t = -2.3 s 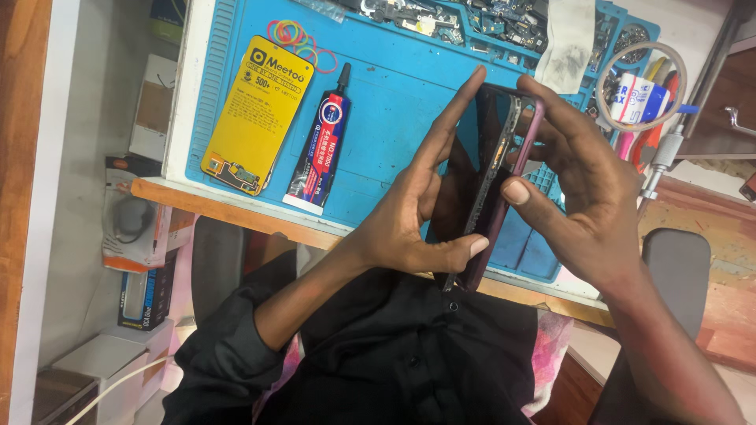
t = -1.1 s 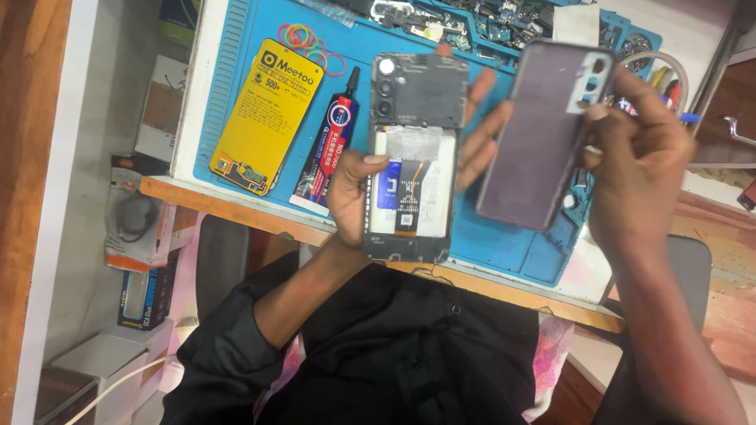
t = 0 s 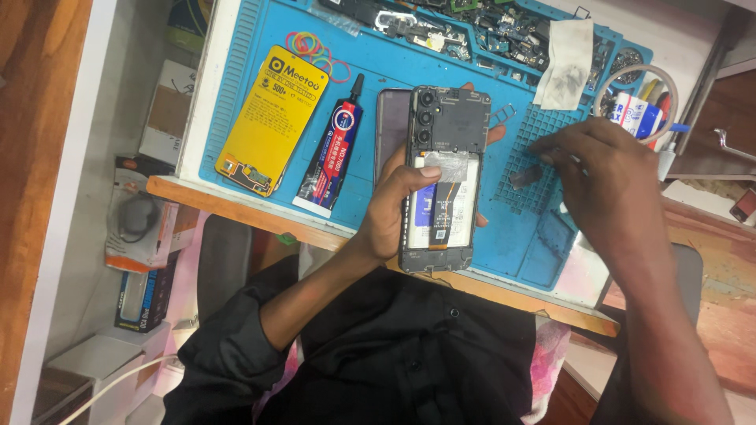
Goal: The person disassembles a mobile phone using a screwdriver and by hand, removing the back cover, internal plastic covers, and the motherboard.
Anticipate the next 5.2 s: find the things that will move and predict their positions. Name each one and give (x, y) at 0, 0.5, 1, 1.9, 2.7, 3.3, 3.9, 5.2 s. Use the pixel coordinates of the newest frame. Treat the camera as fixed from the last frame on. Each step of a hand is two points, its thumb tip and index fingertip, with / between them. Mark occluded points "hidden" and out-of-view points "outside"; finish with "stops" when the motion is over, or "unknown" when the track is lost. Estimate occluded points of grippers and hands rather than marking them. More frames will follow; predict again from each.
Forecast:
opened smartphone body: (444, 179) (458, 181) (488, 204) (492, 161) (471, 173) stops
silver precision screwdriver: (664, 165) (664, 165) (664, 165) (664, 165) (664, 165) (650, 177) (647, 177) (562, 106)
black triple camera lens cover: (423, 118) (438, 138) (463, 155) (469, 110) (453, 126) stops
left hand: (431, 170)/(468, 100) (444, 181)/(475, 122) (470, 213)/(482, 134) (357, 191)/(353, 156) (392, 190)/(392, 179) (455, 253)/(489, 135) (452, 255)/(477, 118) (457, 218)/(476, 156)
right hand: (548, 157)/(535, 142) (523, 141)/(511, 112) (501, 168)/(496, 149) (505, 152)/(520, 113) (532, 157)/(522, 128) (626, 176)/(676, 160) (641, 178)/(668, 170) (542, 120)/(588, 57)

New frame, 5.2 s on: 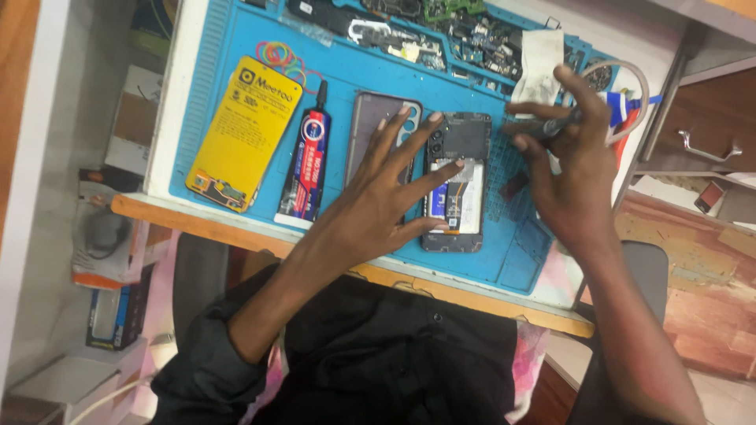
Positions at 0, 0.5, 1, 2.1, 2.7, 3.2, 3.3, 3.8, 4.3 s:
silver precision screwdriver: (546, 128) (529, 115) (518, 128) (500, 150) (496, 149) (495, 148) (495, 150) (499, 152) (501, 153)
left hand: (445, 231)/(462, 170) (444, 227)/(459, 175) (440, 226)/(454, 177) (438, 189)/(421, 187) (431, 184)/(422, 173) (419, 172)/(421, 158) (410, 163)/(420, 146) (415, 167)/(418, 149) (433, 173)/(440, 127)
right hand: (525, 134)/(568, 77) (504, 122)/(555, 66) (499, 134)/(540, 90) (503, 154)/(497, 124) (504, 148)/(488, 126) (484, 155)/(491, 126) (501, 154)/(490, 129) (531, 152)/(504, 111) (515, 157)/(509, 109)

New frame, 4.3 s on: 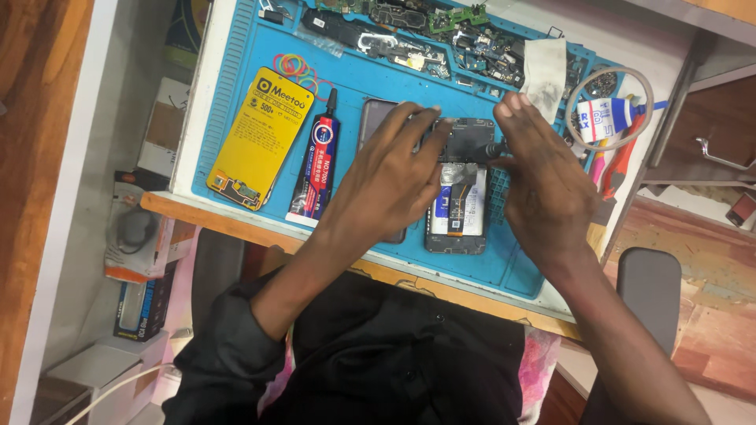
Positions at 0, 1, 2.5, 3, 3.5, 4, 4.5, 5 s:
silver precision screwdriver: (496, 149) (519, 122) (508, 119) (490, 85) (472, 94) (440, 106) (426, 110) (444, 97)
left hand: (435, 170)/(441, 126) (418, 157)/(417, 150) (388, 190)/(386, 178) (388, 195)/(386, 178) (387, 180)/(381, 167) (368, 147)/(372, 132) (368, 151)/(371, 134) (370, 153)/(371, 134)
right hand: (514, 155)/(503, 107) (516, 128)/(561, 74) (506, 124)/(552, 74) (467, 97)/(528, 37) (461, 104)/(500, 52) (428, 117)/(429, 79) (436, 112)/(412, 85) (479, 103)/(448, 58)

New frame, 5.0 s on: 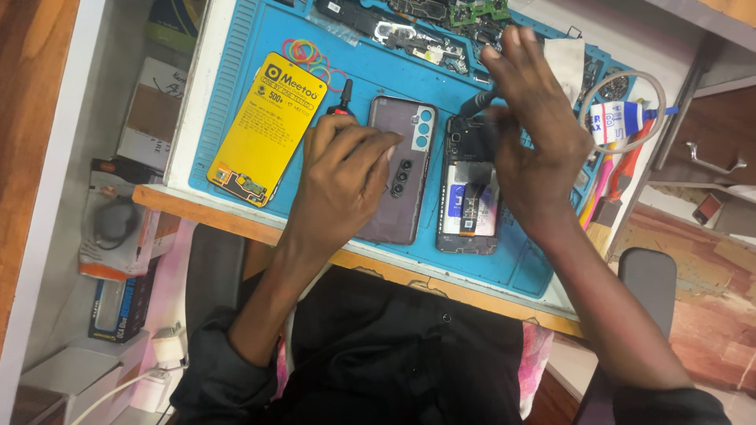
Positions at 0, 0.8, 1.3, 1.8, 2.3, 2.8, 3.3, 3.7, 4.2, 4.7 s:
silver precision screwdriver: (480, 102) (479, 111) (490, 111) (467, 134) (550, 90) (583, 80) (575, 87) (571, 87) (563, 91) (550, 100)
left hand: (393, 156)/(396, 136) (399, 156)/(400, 143) (396, 154)/(397, 141) (421, 182)/(410, 162) (419, 204)/(393, 184) (426, 224)/(413, 191) (425, 220)/(414, 187) stops
right hand: (513, 110)/(491, 61) (500, 107)/(489, 73) (511, 124)/(523, 69) (452, 147)/(511, 76) (528, 99)/(598, 45) (563, 93)/(642, 39) (563, 103)/(616, 38) (560, 101)/(605, 36) (561, 103)/(597, 39) (548, 106)/(557, 70)

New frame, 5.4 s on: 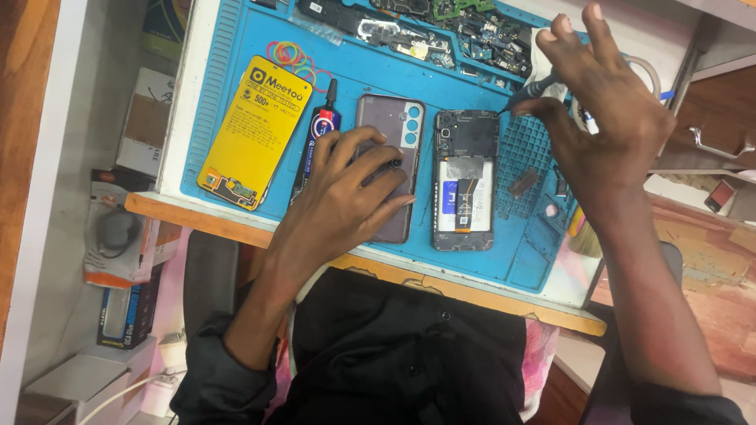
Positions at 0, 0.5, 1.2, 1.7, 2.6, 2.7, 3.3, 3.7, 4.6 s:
silver precision screwdriver: (535, 89) (537, 92) (541, 88) (544, 88) (549, 81) (561, 75) (613, 100) (626, 121) (590, 120)
left hand: (411, 205)/(398, 181) (412, 203)/(401, 180) (411, 200)/(402, 180) (410, 199)/(403, 179) (414, 186)/(407, 171) (424, 180)/(417, 160) (529, 158)/(527, 143) (530, 157)/(533, 157) (413, 205)/(398, 181)
right hand: (552, 94)/(547, 43) (570, 83)/(552, 45) (559, 90)/(563, 37) (567, 85)/(557, 32) (537, 99)/(571, 16) (547, 92)/(599, 5) (583, 114)/(628, 40) (602, 131)/(656, 60) (519, 189)/(560, 62)

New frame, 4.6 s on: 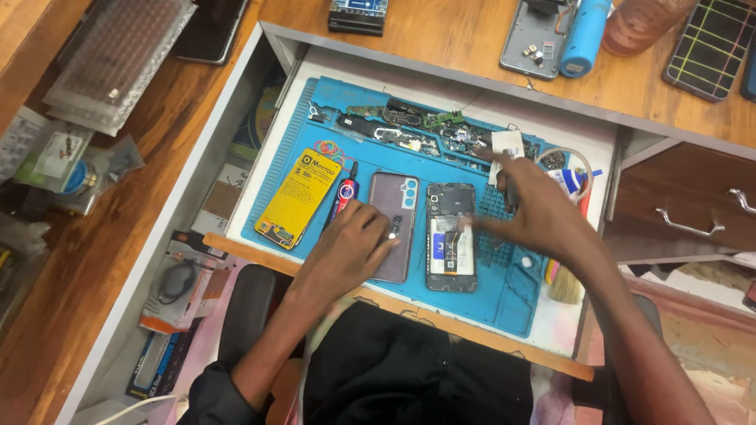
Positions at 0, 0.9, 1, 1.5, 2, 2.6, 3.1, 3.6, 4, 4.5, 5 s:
silver precision screwdriver: (506, 183) (496, 222) (483, 240) (449, 249) hidden hidden hidden hidden (455, 254) (467, 245) (458, 246)
left hand: (394, 242)/(385, 226) (436, 239)/(443, 215) (437, 240)/(444, 215) (433, 241)/(444, 215) (425, 222)/(428, 208) (421, 201)/(414, 192) (410, 196)/(411, 187) (406, 263)/(425, 247) (412, 287)/(424, 259) (396, 255)/(398, 249) (387, 268)/(384, 252)
right hand: (469, 231)/(481, 151) (485, 239)/(503, 178) (470, 250)/(501, 195) (432, 260)/(456, 212) (423, 275)/(407, 244) (445, 275)/(409, 252) (426, 277)/(415, 258) (449, 271)/(422, 249) (456, 260)/(466, 219) (470, 254)/(487, 209) (457, 254)/(460, 224)

